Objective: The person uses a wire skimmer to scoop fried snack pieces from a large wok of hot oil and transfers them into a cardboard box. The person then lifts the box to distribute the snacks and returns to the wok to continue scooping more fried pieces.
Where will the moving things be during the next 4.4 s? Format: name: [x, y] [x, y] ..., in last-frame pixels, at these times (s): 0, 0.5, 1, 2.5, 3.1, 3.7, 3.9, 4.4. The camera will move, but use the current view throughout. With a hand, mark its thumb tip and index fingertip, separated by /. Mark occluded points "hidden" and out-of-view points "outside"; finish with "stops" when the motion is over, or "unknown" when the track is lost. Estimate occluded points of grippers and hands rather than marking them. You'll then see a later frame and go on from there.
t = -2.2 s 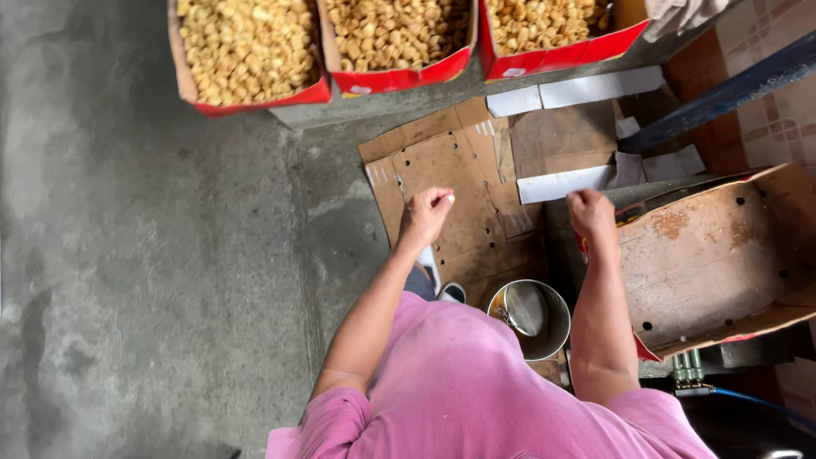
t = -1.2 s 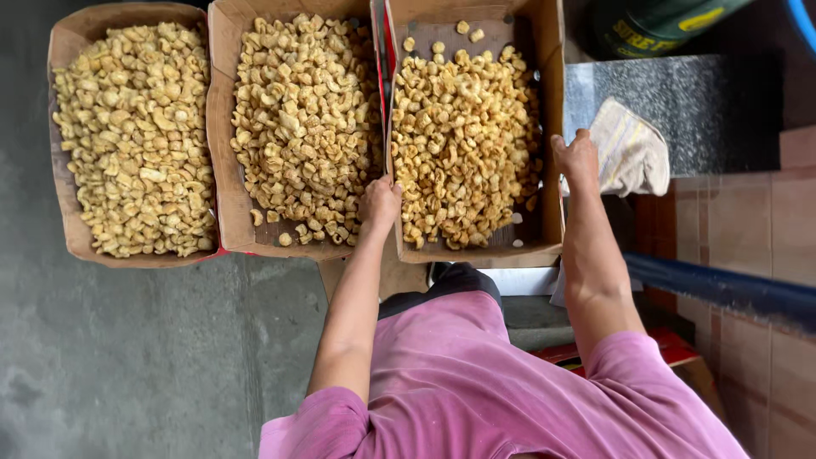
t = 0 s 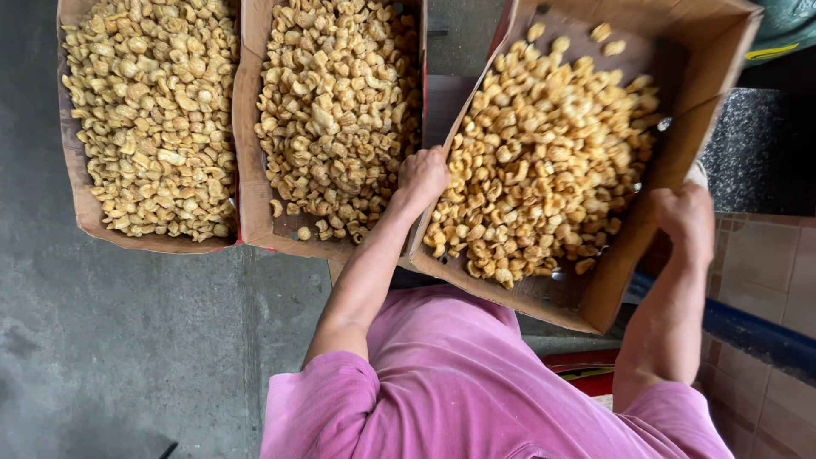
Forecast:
red cardboard box: [567, 156] [543, 179] [378, 148] [343, 91] [352, 55] [343, 21] [339, 6] outside
left hand: [436, 162]/[437, 166] [415, 145]/[416, 151] [257, 140]/[254, 128] [227, 89]/[236, 102] [226, 75]/[240, 91] [215, 52]/[230, 67] [216, 43]/[235, 62] [234, 37]/[249, 72]
right hand: [668, 192]/[672, 194] [644, 201]/[644, 186] [519, 123]/[509, 108] [469, 83]/[471, 77] [472, 66]/[473, 56] [476, 42]/[477, 46] [477, 41]/[476, 43] [466, 22]/[467, 29]

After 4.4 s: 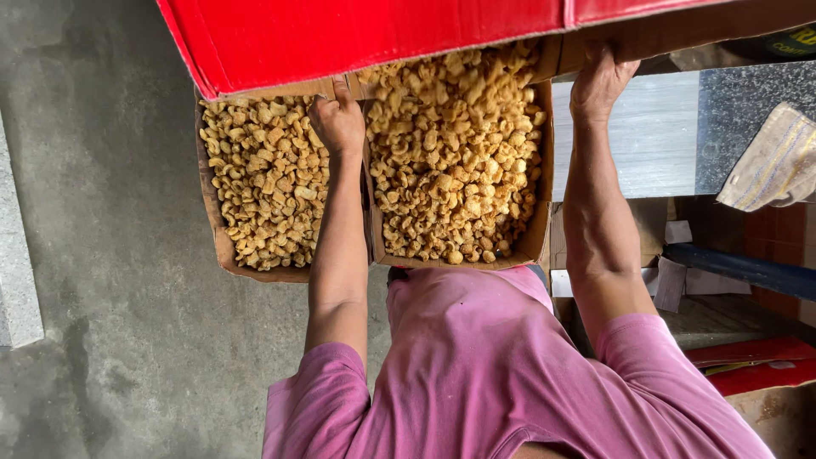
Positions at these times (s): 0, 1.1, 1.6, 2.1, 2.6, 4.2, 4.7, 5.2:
red cardboard box: [446, 28] [414, 33] [397, 56] [427, 108] [435, 128] [658, 235] [672, 248] [639, 215]
left hand: [339, 79]/[349, 112] [336, 76]/[344, 94] [332, 91]/[340, 101] [354, 107]/[360, 119] [345, 93]/[350, 106] [505, 226]/[502, 243] [554, 248]/[544, 261] [457, 218]/[447, 204]
right hand: [596, 38]/[597, 44] [594, 12]/[598, 9] [586, 38]/[614, 12] [541, 77]/[561, 53] [562, 101]/[579, 83] [801, 190]/[806, 174] [752, 249]/[753, 241] [712, 209]/[725, 196]

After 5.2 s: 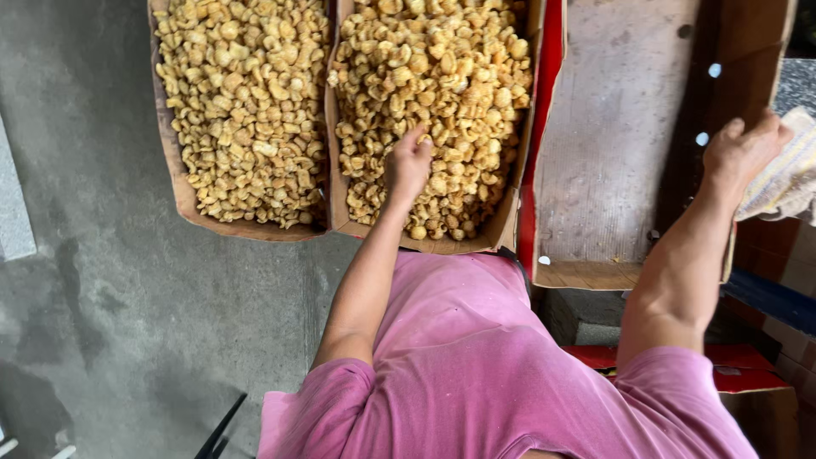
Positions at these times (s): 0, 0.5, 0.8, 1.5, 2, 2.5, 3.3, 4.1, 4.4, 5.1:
red cardboard box: [650, 134] [556, 97] [556, 97] [556, 97] [556, 97] [556, 97] [556, 97] [556, 97] [556, 97] hidden
left hand: [425, 142]/[418, 127] [310, 118]/[294, 91] [313, 166]/[308, 144] [277, 209]/[286, 202] [263, 191]/[258, 172] [332, 186]/[331, 168] [437, 227]/[452, 234] [324, 383]/[346, 378] [353, 405]/[375, 400] [424, 389]/[437, 381]
right hand: [747, 124]/[769, 106] [374, 59]/[385, 24] [347, 160]/[339, 126] [303, 222]/[296, 211] [276, 193]/[266, 169] [312, 192]/[317, 174] [456, 274]/[476, 265] [305, 433]/[317, 448] [319, 455]/outside [389, 442]/[395, 439]

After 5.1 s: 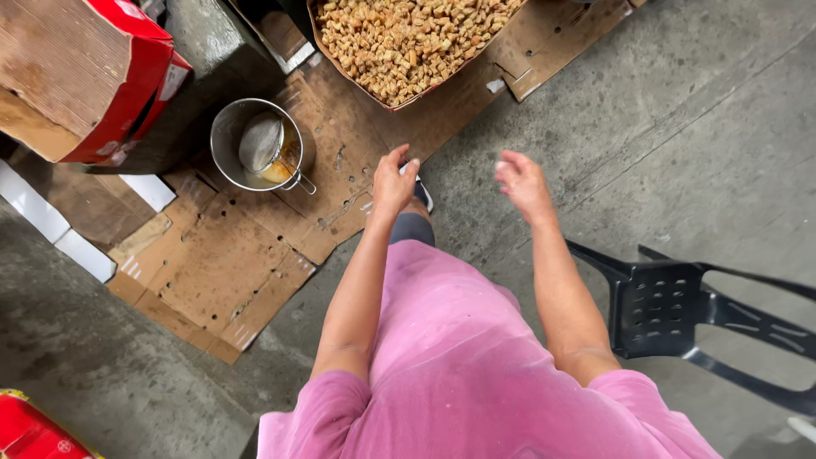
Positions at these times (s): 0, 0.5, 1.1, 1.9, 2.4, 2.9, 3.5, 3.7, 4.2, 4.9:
left hand: [414, 162]/[404, 145] [412, 65]/[392, 55] [400, 63]/[400, 69] [403, 65]/[402, 69] [405, 61]/[405, 67] [402, 64]/[400, 68] [399, 64]/[398, 67] [398, 62]/[398, 68] [401, 62]/[384, 59] outside
right hand: [499, 171]/[501, 157] [440, 70]/[429, 56] [423, 79]/[415, 63] [438, 67]/[428, 49] [408, 53]/[396, 40] [426, 6]/outside outside [445, 31]/[446, 9] [461, 14]/[459, 1] outside

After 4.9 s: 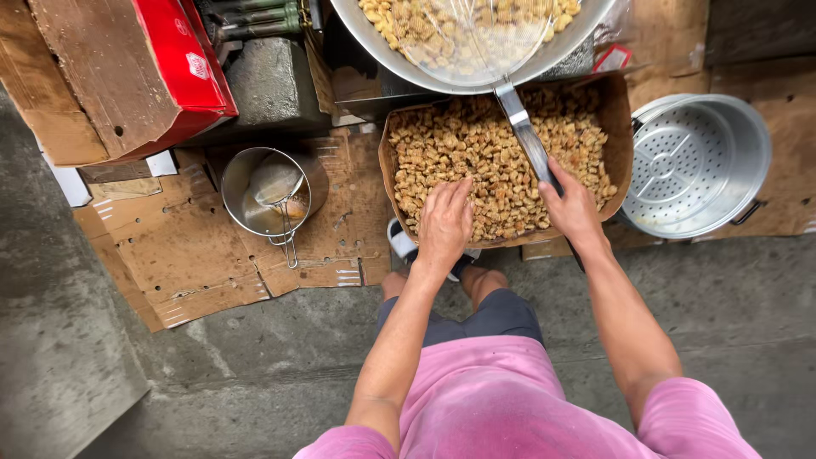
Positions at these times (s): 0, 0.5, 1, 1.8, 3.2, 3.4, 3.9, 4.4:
wire skimmer with dark handle: [510, 102] [568, 81] [609, 30] outside [583, 32] [571, 38] outside [538, 14]
left hand: [469, 205]/[466, 178] [490, 200]/[488, 172] [546, 168]/[546, 130] [550, 146]/[553, 105] [542, 145]/[537, 108] [540, 148]/[539, 108] [529, 158]/[534, 118] [522, 155]/[522, 120]
right hand: [543, 183]/[554, 155] [614, 164]/[621, 138] [636, 122]/[644, 100] [631, 66]/[629, 48] [639, 86]/[640, 56] [641, 108]/[644, 83] [611, 56]/[613, 40] [591, 82]/[594, 65]

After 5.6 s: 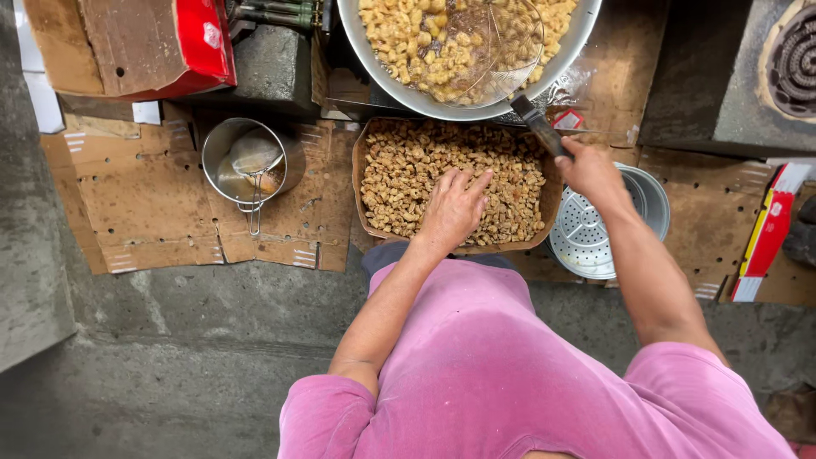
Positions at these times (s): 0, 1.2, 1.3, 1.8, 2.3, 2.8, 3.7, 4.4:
wire skimmer with dark handle: [519, 102] [492, 39] [489, 33] [479, 51] [484, 40] [518, 63] [524, 21] [456, 24]
left hand: [482, 200]/[488, 171] [441, 168]/[449, 139] [443, 168]/[450, 140] [450, 162]/[455, 133] [460, 165]/[464, 135] [469, 174]/[473, 145] [487, 175]/[487, 145] [474, 139]/[465, 112]
right hand: [565, 169]/[572, 147] [512, 99]/[522, 85] [512, 92]/[519, 80] [519, 113]/[525, 98] [539, 97]/[539, 79] [569, 120]/[574, 98] [560, 78]/[566, 66] [502, 62]/[503, 43]

